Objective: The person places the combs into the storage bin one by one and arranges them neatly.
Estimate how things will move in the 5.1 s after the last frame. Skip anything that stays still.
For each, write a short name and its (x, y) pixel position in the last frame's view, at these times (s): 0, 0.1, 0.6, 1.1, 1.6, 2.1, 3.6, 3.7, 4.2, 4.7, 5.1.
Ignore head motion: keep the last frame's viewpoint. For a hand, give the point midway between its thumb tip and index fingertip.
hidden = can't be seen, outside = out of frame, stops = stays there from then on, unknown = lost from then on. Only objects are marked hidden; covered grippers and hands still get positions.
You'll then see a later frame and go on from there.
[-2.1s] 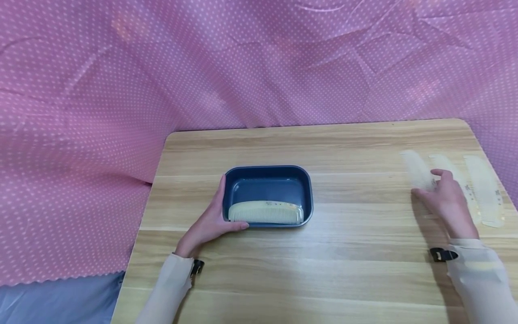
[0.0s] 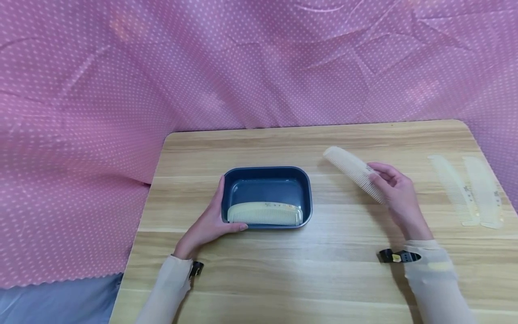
translucent cream comb: (356, 172) (351, 173) (328, 181) (310, 186) (297, 188) (282, 190) (264, 211) stops
right hand: (363, 170) (359, 170) (337, 177) (319, 181) (304, 182) (290, 184) (265, 199) (265, 201) (265, 205) (263, 202) (264, 199)

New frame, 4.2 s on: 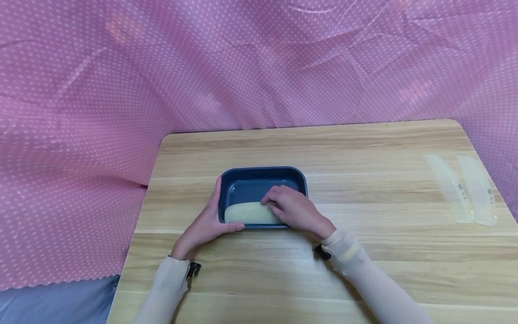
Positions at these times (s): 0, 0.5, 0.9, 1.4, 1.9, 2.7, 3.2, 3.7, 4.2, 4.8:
right hand: (261, 204) (260, 202) (261, 198) (276, 183) (298, 179) (349, 168) (384, 167) (413, 170) (438, 173) (440, 183)

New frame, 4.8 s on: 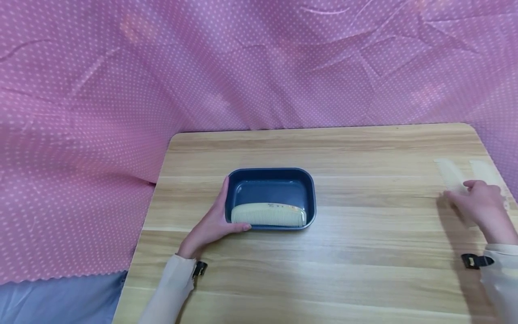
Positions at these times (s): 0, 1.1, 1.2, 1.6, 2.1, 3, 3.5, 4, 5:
translucent cream comb: (457, 183) (458, 191) (459, 190) (456, 187) (447, 187) (408, 180) (381, 177) (358, 182) (313, 185)
right hand: (453, 188) (456, 192) (457, 191) (461, 187) (446, 181) (405, 175) (380, 171) (357, 177) (316, 179)

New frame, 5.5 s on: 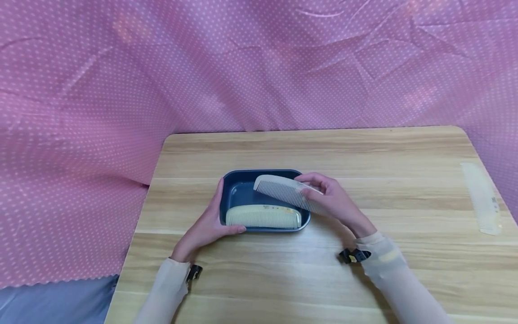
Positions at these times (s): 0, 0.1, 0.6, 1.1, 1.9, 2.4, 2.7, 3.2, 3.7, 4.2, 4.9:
translucent cream comb: (291, 192) (289, 192) (273, 197) (262, 213) stops
right hand: (295, 185) (292, 186) (274, 189) (260, 201) (258, 207) (259, 201) (261, 194) (279, 180) (304, 175) (337, 165) (395, 168)

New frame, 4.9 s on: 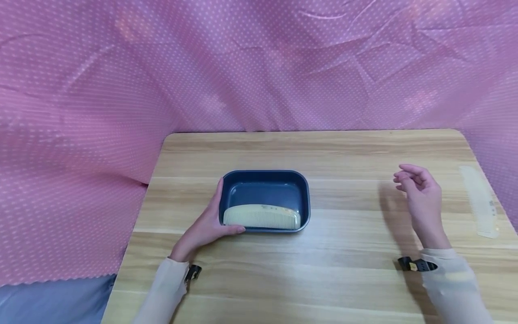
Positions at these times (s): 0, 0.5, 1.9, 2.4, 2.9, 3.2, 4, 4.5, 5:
translucent cream comb: (480, 201) (480, 201) (480, 201) (481, 199) (476, 200) (474, 198) (449, 195) (422, 191) (396, 182)
right hand: (395, 170) (429, 176) (471, 201) (486, 208) (479, 207) (479, 204) (453, 200) (428, 192) (402, 182)

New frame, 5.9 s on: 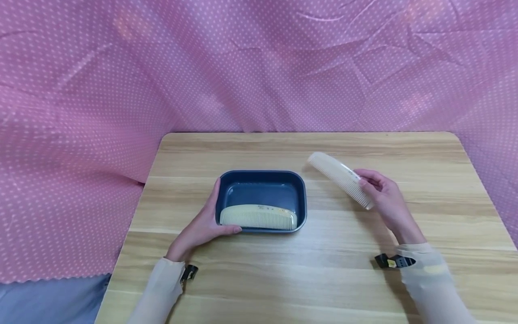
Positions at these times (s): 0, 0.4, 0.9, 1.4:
translucent cream comb: (342, 177) (322, 176) (299, 180) (278, 191)
right hand: (351, 176) (333, 174) (310, 177) (289, 184)

